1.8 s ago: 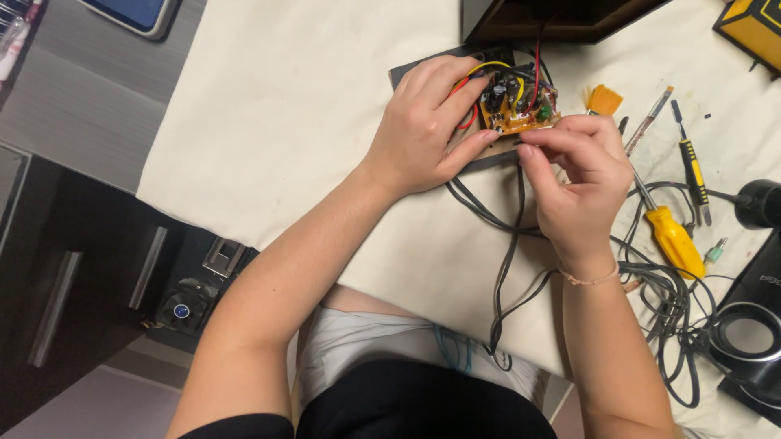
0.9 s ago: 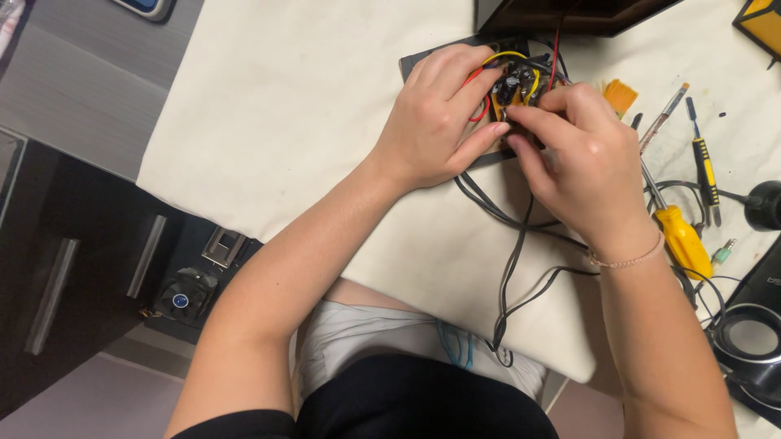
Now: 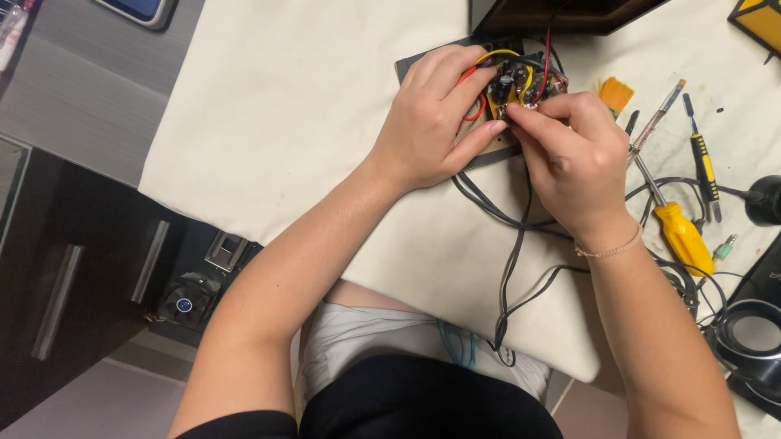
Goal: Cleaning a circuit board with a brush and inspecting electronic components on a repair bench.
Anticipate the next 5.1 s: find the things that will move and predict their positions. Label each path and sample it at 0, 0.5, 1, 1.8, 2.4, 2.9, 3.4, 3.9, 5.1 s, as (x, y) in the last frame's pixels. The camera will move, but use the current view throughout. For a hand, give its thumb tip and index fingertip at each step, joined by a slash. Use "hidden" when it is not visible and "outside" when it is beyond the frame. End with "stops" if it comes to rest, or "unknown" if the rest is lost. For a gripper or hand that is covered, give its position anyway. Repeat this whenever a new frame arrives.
yellow-handled screwdriver: (674, 219) (674, 219) (674, 219) (670, 217) (749, 204) (669, 210) (672, 210) (673, 210) (738, 225)
small black screw: hidden (509, 124) (549, 185) (554, 219) (531, 210) (540, 203) (542, 201) (546, 202) (607, 179)
left hand: (504, 122)/(493, 70) (505, 122)/(493, 73) (548, 191)/(552, 173) (556, 219)/(546, 218) (532, 217)/(527, 213) (536, 203)/(536, 203) (538, 203)/(537, 204) (540, 206)/(540, 204) (534, 171)/(541, 126)
right hand: (523, 117)/(514, 104) (521, 118)/(516, 118) (546, 182)/(555, 179) (670, 250)/(690, 244) outside/(772, 186) (675, 190)/(707, 184) (678, 191)/(712, 186) (652, 194)/(676, 189) (646, 184)/(633, 181)

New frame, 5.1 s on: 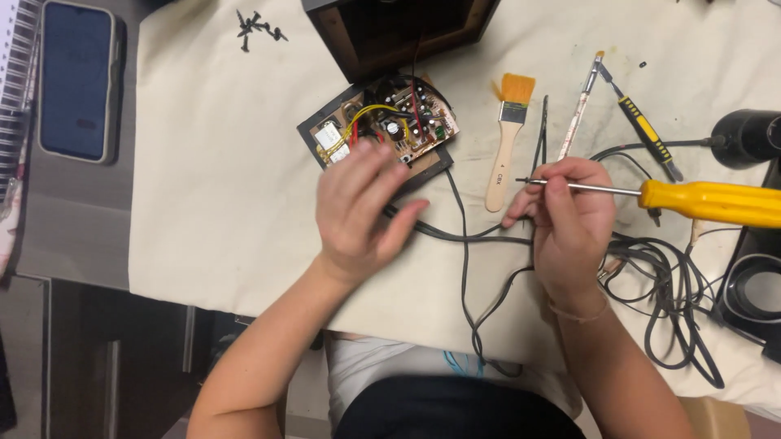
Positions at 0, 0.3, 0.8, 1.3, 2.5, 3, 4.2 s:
yellow-handled screwdriver: (665, 196) (612, 170) (522, 154) (483, 104) (472, 95) (449, 102) (427, 136)
small black screw: (522, 180) (473, 185) (416, 159) hidden hidden hidden hidden
left hand: (424, 203)/(404, 166) (400, 164)/(368, 112) (398, 165)/(367, 115) (406, 165)/(369, 116) (407, 166)/(373, 116) (429, 177)/(377, 109) (404, 168)/(399, 161)
right hand: (558, 177)/(550, 175) (494, 174)/(495, 176) (427, 150)/(440, 153) (412, 141)/(428, 147) (411, 141)/(423, 147) (413, 141)/(446, 151) (476, 107)/(470, 112)

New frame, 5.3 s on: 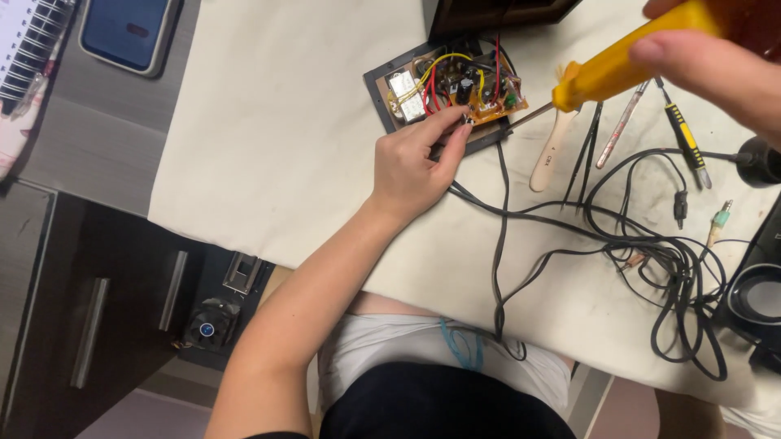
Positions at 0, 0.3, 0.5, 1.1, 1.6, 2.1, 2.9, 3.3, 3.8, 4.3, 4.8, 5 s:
yellow-handled screwdriver: (604, 76) (671, 97) (633, 85) (604, 135) (610, 138) (610, 141) (614, 160) (647, 125) (605, 50) (564, 44) (548, 41) (544, 37)
small black screw: (504, 130) (509, 163) (472, 124) (472, 127) (478, 129) (477, 133) (491, 153) (502, 128) (478, 116) (470, 125) stops
left hand: (466, 128)/(466, 112) (463, 130)/(463, 117) (465, 131)/(464, 119) (478, 139)/(469, 121) (469, 134)/(472, 125) (472, 136)/(473, 128) (484, 153)/(482, 153) (468, 144)/(466, 120) (458, 124)/(458, 122) stops
right hand: (705, 54)/(699, 46) outside/(764, 1) outside/(720, 44) (632, 121)/(660, 118) (639, 123)/(677, 114) (638, 126)/(679, 117) (613, 135)/(688, 135) (648, 96)/(734, 94) (538, 34)/outside (508, 32)/outside (492, 33)/outside (502, 20)/outside

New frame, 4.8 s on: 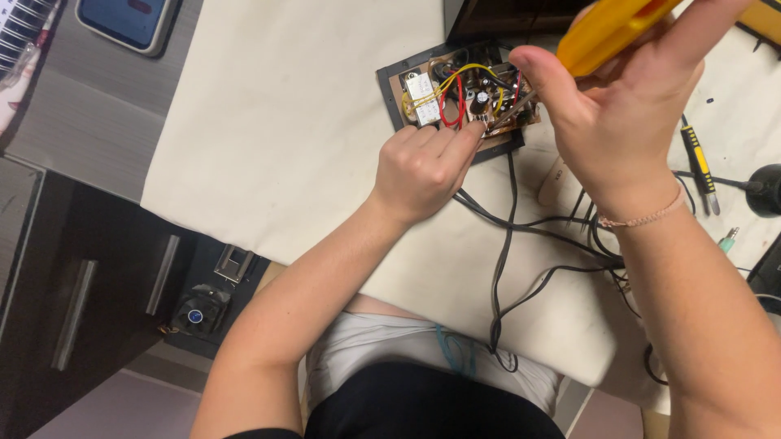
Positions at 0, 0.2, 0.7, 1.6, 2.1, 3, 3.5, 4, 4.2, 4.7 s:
small circuit board with wires: (504, 102) (504, 102) (503, 102) (518, 92) (525, 89) (557, 73) (520, 40) (514, 47) (505, 51) (495, 52)
yellow-handled screwdriver: (583, 49) (581, 43) (596, 40) (714, 99) (696, 107) (667, 110) (704, 108) (707, 107) (679, 108) (666, 110)
small black screw: (488, 130) (488, 130) (487, 133) (558, 133) (557, 134) (536, 141) (575, 141) (576, 144) (551, 145) (537, 147)
left hand: (478, 131)/(477, 129) (479, 130)/(474, 130) (480, 133)/(474, 131) (480, 129)/(462, 156) (480, 133)/(463, 151) (499, 111)/(491, 108) (431, 37)/(432, 75) (425, 45)/(424, 86) (419, 49)/(417, 85) (411, 52)/(415, 80)
right hand: (522, 34)/outside (535, 22)/outside (554, 14)/outside (769, 44)/(751, 68) (728, 71)/outside (698, 71)/outside (722, 63)/outside (723, 64)/outside (706, 61)/outside (691, 70)/outside

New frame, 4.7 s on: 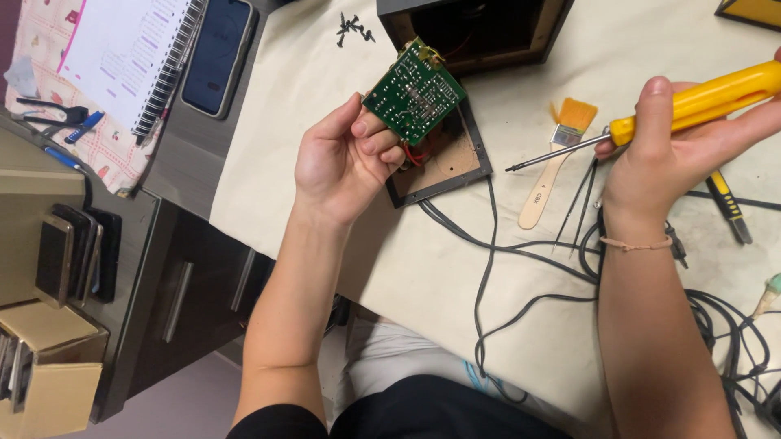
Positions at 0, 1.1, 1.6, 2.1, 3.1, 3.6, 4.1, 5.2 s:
small circuit board with wires: (414, 93) (424, 105) (444, 140) (440, 138) (444, 133) (455, 144) (446, 142) (444, 140)
yellow-handled screwdriver: (642, 124) (640, 125) (635, 128) (637, 127) (635, 126) (634, 130) (639, 105) (589, 83)
small black screw: (511, 168) (509, 171) (508, 173) (507, 172) (506, 172) (508, 177) (518, 135) (503, 120)
left hand: (359, 98)/(356, 121) (376, 111)/(383, 114) (436, 175)/(430, 173) (413, 178)/(420, 172) (407, 171)/(411, 163) (447, 186)/(430, 169) (401, 169)/(371, 126) (403, 157)/(382, 115)
right hand: (662, 82)/(780, 59) (657, 79)/(769, 57) (656, 85)/(755, 73) (656, 83)/(770, 56) (652, 82)/(763, 53) (656, 86)/(764, 70) (662, 81)/(705, 82) (445, 174)/(480, 129)

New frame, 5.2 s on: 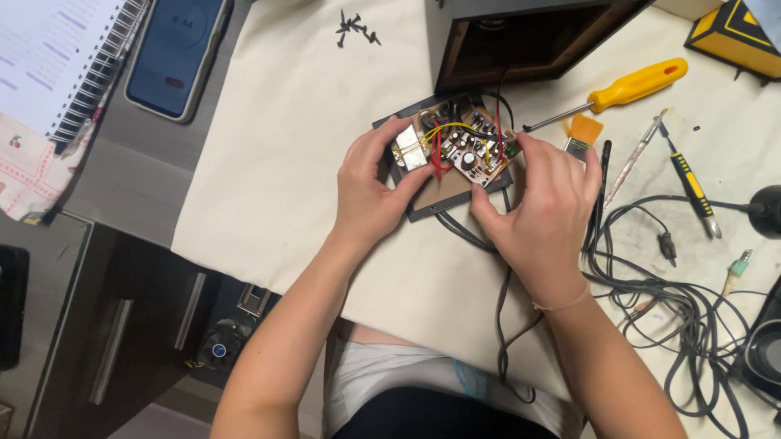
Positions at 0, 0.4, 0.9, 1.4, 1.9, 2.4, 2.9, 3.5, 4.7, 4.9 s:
small circuit board with wires: (478, 149) (483, 151) (477, 147) (479, 150) (481, 150) (483, 152) (478, 154) (479, 156) (494, 151) (492, 150)
left hand: (429, 166)/(408, 121) (430, 166)/(406, 122) (431, 165)/(408, 123) (464, 179)/(416, 122) (467, 176)/(419, 122) (476, 181)/(419, 122) (453, 172)/(421, 122) (435, 167)/(421, 123) (438, 166)/(444, 156) (444, 164)/(440, 160)
right hand: (479, 183)/(519, 138) (474, 183)/(518, 141) (464, 185)/(511, 143) (464, 191)/(510, 151) (505, 167)/(514, 159) (503, 167)/(507, 139) (473, 192)/(507, 155) (461, 190)/(511, 148) (516, 170)/(534, 150) (514, 171)/(526, 165)

